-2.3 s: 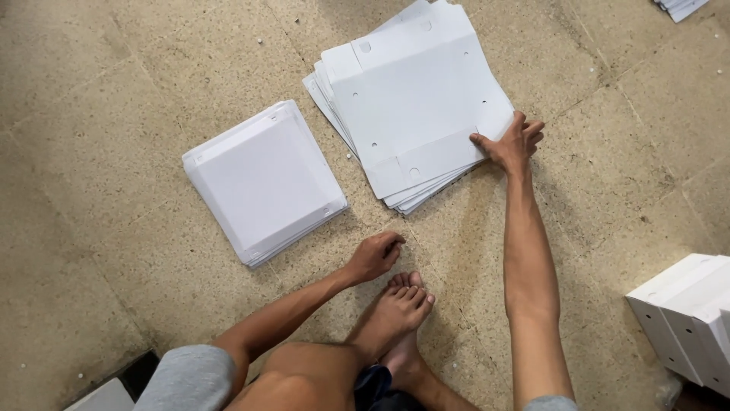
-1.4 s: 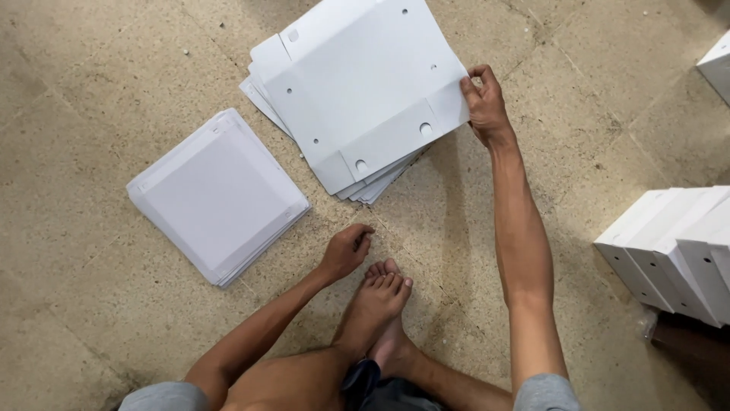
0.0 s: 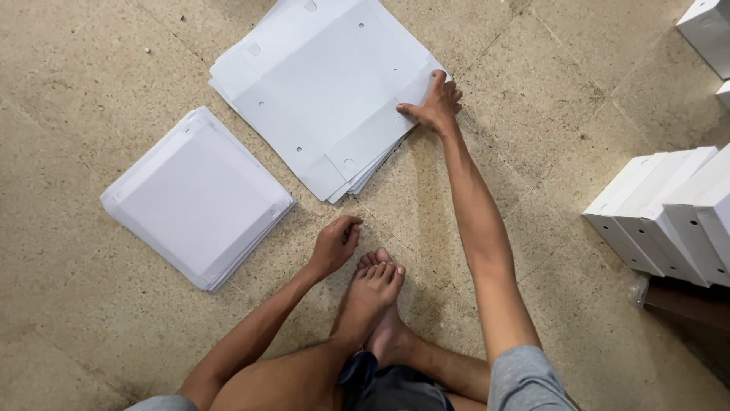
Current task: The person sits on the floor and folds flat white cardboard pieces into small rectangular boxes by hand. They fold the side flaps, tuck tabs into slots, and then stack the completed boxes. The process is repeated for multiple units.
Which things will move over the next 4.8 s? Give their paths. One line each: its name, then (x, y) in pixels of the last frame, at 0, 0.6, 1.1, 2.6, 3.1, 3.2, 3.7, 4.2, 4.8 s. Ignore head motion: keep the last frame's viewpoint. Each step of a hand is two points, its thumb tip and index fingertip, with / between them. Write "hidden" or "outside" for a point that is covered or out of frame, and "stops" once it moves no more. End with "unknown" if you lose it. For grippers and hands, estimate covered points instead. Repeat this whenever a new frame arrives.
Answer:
white cardboard box blank: (328, 91) (329, 91) (328, 84) (483, 252) (487, 241) (484, 236) (503, 236) (509, 238) (500, 228)
left hand: (357, 228)/(362, 223) (357, 227)/(362, 222) (358, 228)/(363, 223) (457, 210)/(451, 200) (466, 182)/(475, 174) (486, 172)/(497, 168) (494, 321)/(505, 289) (481, 303)/(475, 299) (494, 289)/(482, 294)
right hand: (397, 109)/(433, 78) (399, 109)/(433, 84) (418, 82)/(419, 65) (537, 283)/(576, 277) (549, 287)/(550, 286) (550, 287)/(553, 287) (529, 316)/(526, 316) (524, 307)/(514, 302) (503, 300)/(497, 298)

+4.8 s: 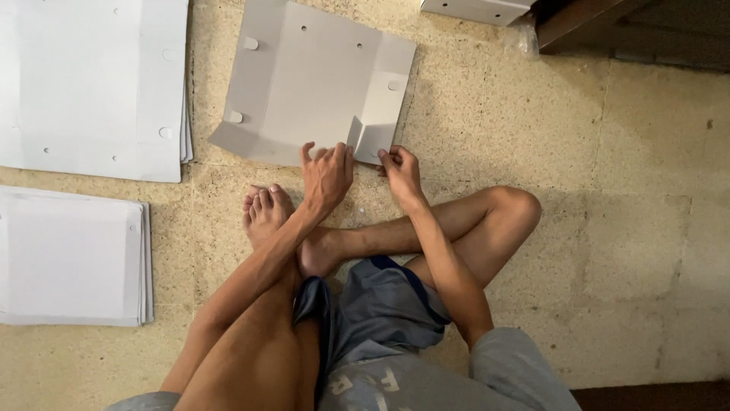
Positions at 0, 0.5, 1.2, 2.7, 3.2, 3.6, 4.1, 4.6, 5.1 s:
white cardboard box blank: (316, 88) (311, 89) (295, 98) (289, 104) (287, 105) (289, 104) (289, 108) (291, 105) (287, 112)
left hand: (350, 148)/(347, 160) (349, 163)/(346, 160) (342, 165)/(339, 157) (340, 162)/(344, 152) (344, 168)/(349, 152) (342, 167)/(345, 155) (337, 151)/(337, 144) (356, 55)/(376, 28) (344, 38)/(357, 46)
right hand: (380, 151)/(378, 154) (362, 150)/(360, 159) (351, 149)/(352, 161) (349, 153)/(352, 160) (347, 155)/(346, 163) (343, 153)/(347, 163) (364, 123)/(367, 135) (350, 125)/(355, 116) (352, 130)/(356, 119)

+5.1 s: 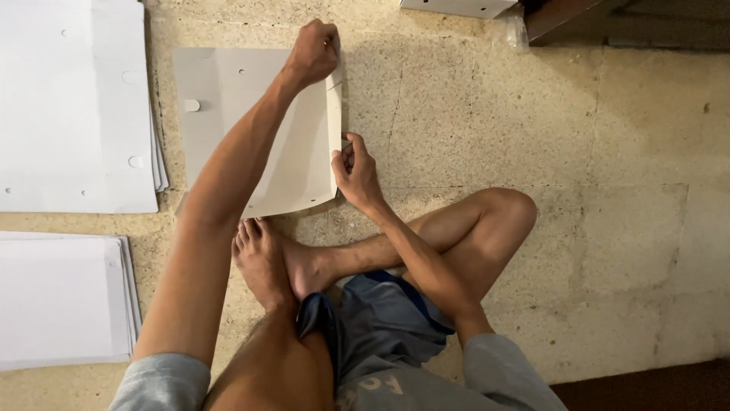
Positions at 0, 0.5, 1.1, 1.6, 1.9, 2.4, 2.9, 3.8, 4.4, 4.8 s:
white cardboard box blank: (265, 135) (258, 138) (258, 150) (258, 150) (258, 149) (258, 144) (265, 138) (312, 149) (317, 156) (321, 155)
left hand: (320, 47)/(334, 56) (313, 78)/(313, 66) (326, 125)/(327, 118) (327, 122)/(327, 115) (331, 131)/(332, 121) (335, 138)/(335, 118) (346, 151)/(352, 132) (233, 108)/(238, 80) (270, 111)/(287, 108) (330, 124)/(357, 84)
right hand: (335, 152)/(339, 139) (331, 156)/(334, 141) (337, 116)/(337, 136) (332, 120)/(335, 138) (333, 122)/(332, 137) (341, 130)/(336, 135) (364, 124)/(360, 129) (378, 114)/(381, 83) (377, 109)/(368, 96) (380, 108)/(377, 87)

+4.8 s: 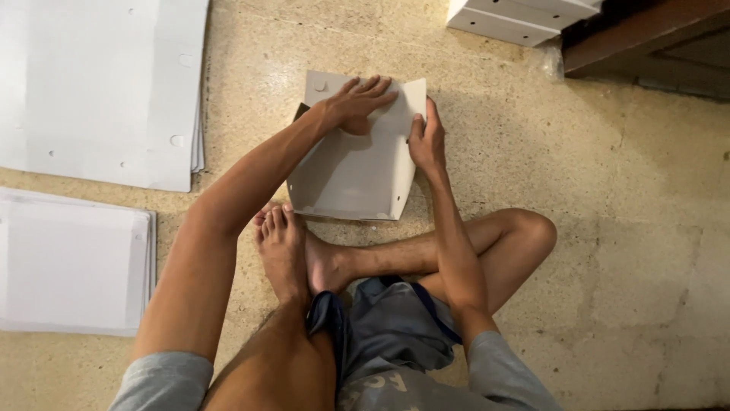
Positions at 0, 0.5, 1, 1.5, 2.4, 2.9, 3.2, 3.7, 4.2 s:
white cardboard box blank: (354, 154) (353, 154) (347, 158) (348, 159) (353, 143) (320, 119) (319, 108) (318, 109) (313, 109)
left hand: (366, 126)/(397, 91) (371, 120)/(394, 93) (300, 87)/(306, 106) (318, 99)/(311, 105) (378, 75)/(371, 65) (382, 92)/(385, 91) (371, 132)/(368, 121) (359, 176)/(361, 174) (346, 169)/(350, 168)
right hand: (419, 115)/(418, 96) (421, 119)/(416, 100) (409, 115)/(402, 120) (394, 119)/(393, 121) (418, 123)/(419, 126) (376, 165)/(379, 165) (361, 160)/(364, 169) (361, 162)/(363, 167) (366, 163)/(363, 172)

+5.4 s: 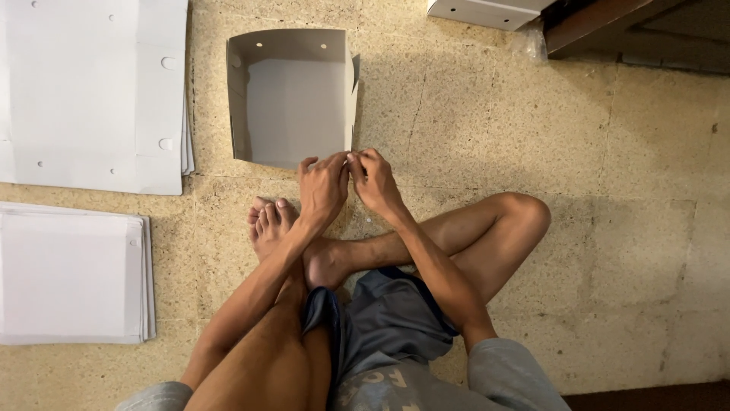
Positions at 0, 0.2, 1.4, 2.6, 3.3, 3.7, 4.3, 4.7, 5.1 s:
white cardboard box blank: (292, 103) (294, 117) (301, 125) (299, 119) (303, 120) (319, 104) stops
left hand: (346, 165)/(350, 157) (347, 175)/(350, 163) (355, 129)/(359, 120) (353, 128)/(365, 113) (370, 133)/(371, 112) (372, 143)/(376, 143) (313, 161)/(297, 136) (291, 166)/(293, 164) (293, 163)/(294, 161)
right hand: (352, 156)/(348, 165) (354, 160)/(353, 163) (372, 108)/(370, 112) (377, 118)/(369, 129) (375, 120)/(367, 136) (384, 132)/(391, 114) (363, 162)/(361, 154) (362, 161)/(357, 159) (359, 159)/(357, 159)

